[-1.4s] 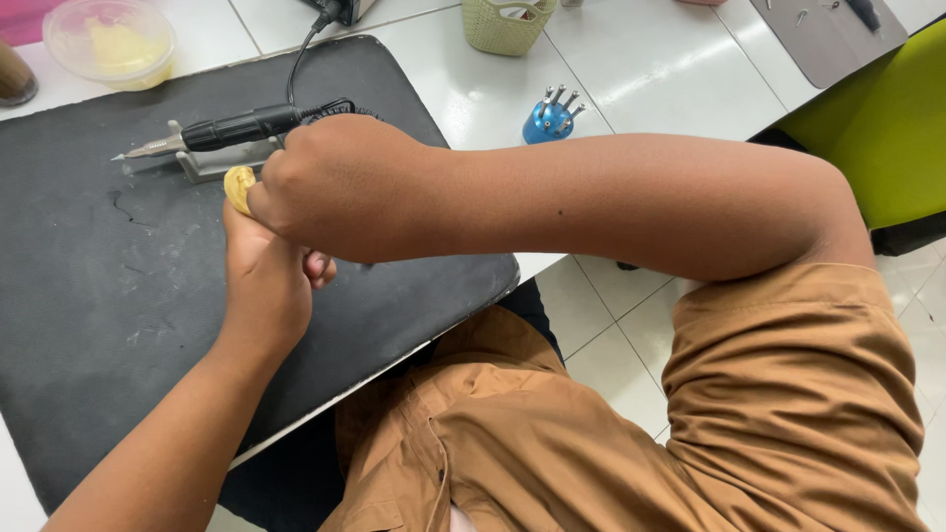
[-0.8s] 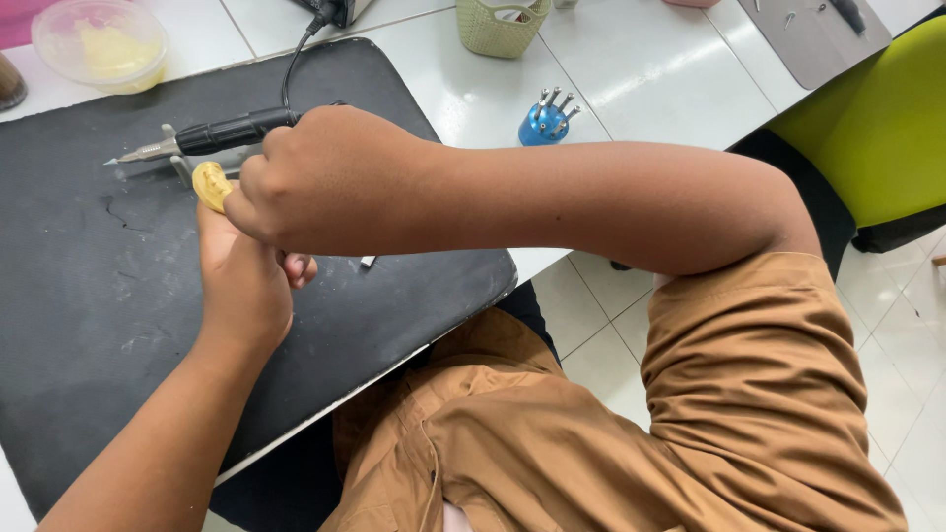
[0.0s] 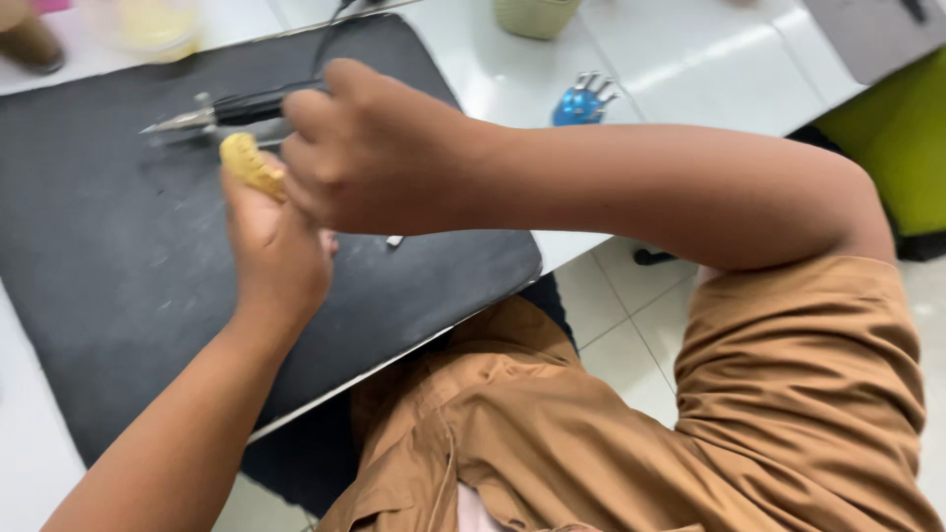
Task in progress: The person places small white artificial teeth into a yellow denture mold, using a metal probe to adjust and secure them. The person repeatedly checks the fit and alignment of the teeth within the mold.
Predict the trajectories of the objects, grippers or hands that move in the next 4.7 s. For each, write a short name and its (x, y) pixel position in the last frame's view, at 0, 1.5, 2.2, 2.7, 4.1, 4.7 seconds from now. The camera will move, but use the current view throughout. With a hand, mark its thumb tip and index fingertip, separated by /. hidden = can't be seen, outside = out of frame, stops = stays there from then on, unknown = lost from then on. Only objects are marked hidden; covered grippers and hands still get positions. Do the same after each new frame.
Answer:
yellow dental mold: (251, 166) (347, 187) (319, 190) (318, 169) (358, 185) (301, 187)
white pen-shaped stick with tan tip: (396, 238) (396, 238) (396, 238) (470, 225) (407, 85) (407, 85)
left hand: (307, 169)/(288, 166) (335, 194)/(373, 152) (305, 200)/(341, 189) (300, 177)/(341, 156) (328, 226)/(370, 191) (256, 171)/(292, 168)
right hand: (338, 172)/(361, 166) (414, 215)/(408, 203) (569, 90)/(555, 93) (479, 237)/(488, 222) (374, 200)/(382, 179) (405, 181)/(369, 183)

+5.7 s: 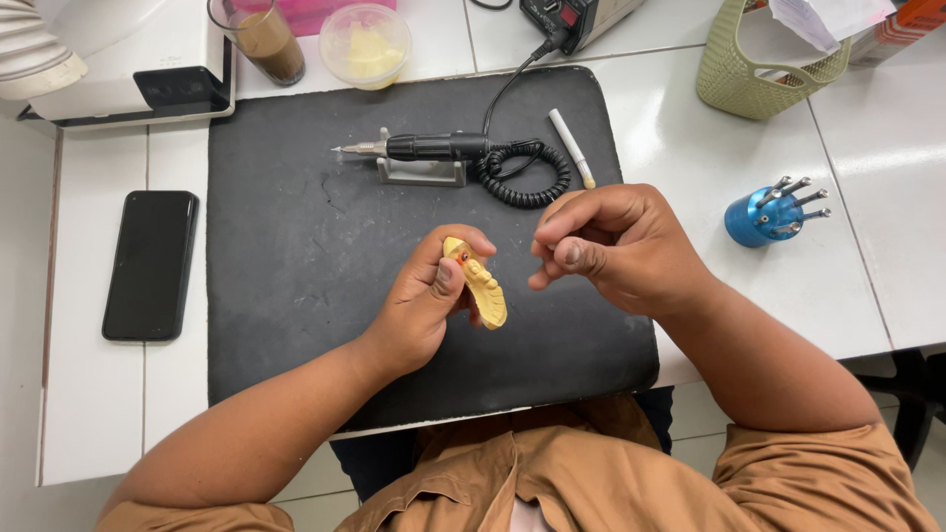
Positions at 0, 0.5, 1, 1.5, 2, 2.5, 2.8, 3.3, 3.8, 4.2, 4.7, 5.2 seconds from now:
yellow dental mold: (477, 284) (474, 297) (499, 291) (505, 288) (511, 291) (508, 288) (501, 281) (493, 272) (498, 286) (509, 303) (504, 322) (503, 298)
small white artificial tooth: hidden hidden (548, 257) (531, 255) (527, 261) (511, 260) (501, 259) (484, 257) (485, 290) (487, 320) (484, 313) (481, 307)
left hand: (446, 263)/(488, 254) (457, 266)/(494, 244) (475, 273)/(502, 239) (482, 278)/(503, 239) (493, 290)/(509, 250) (500, 302)/(513, 259) (493, 293)/(503, 242) (477, 282)/(488, 238) (483, 299)/(479, 281) (488, 326)/(487, 283) (487, 340)/(487, 306) (489, 309)/(486, 276)
right hand: (569, 249)/(552, 238) (559, 267)/(551, 254) (551, 267)/(552, 248) (537, 271)/(540, 249) (530, 273)/(535, 253) (517, 290)/(518, 271) (513, 281)/(508, 261) (508, 284)/(496, 254) (520, 310)/(522, 271) (533, 313)/(538, 305) (530, 336)/(532, 329) (522, 307)/(521, 289)

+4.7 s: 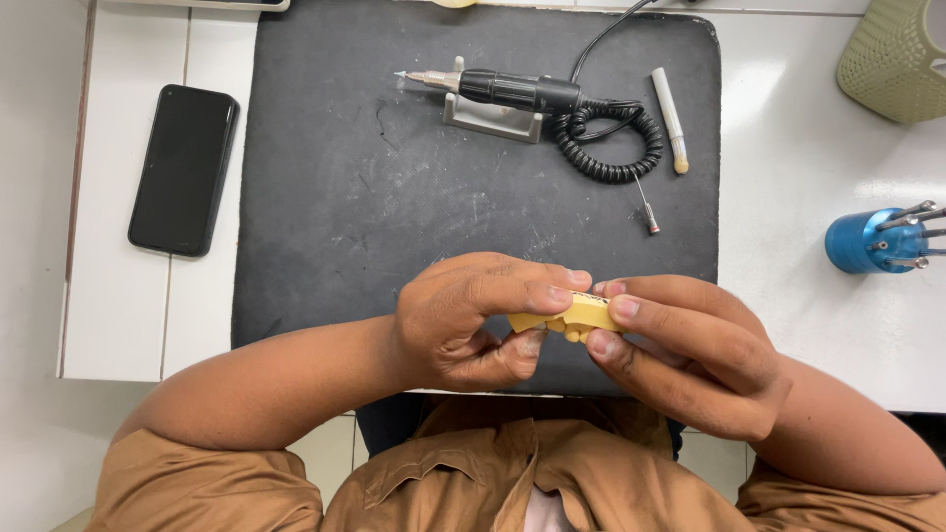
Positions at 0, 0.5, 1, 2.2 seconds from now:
yellow dental mold: (569, 315) (569, 285) (590, 287) (595, 299)
small white artificial tooth: (546, 300) (542, 291) hidden (566, 298)
left hand: (544, 330)/(558, 297) (550, 294)/(553, 256) (558, 299)/(554, 277) (573, 324)/(560, 274)
right hand: (591, 333)/(601, 330) (588, 298)/(597, 283) (609, 293)/(613, 267) (612, 305)/(627, 281)

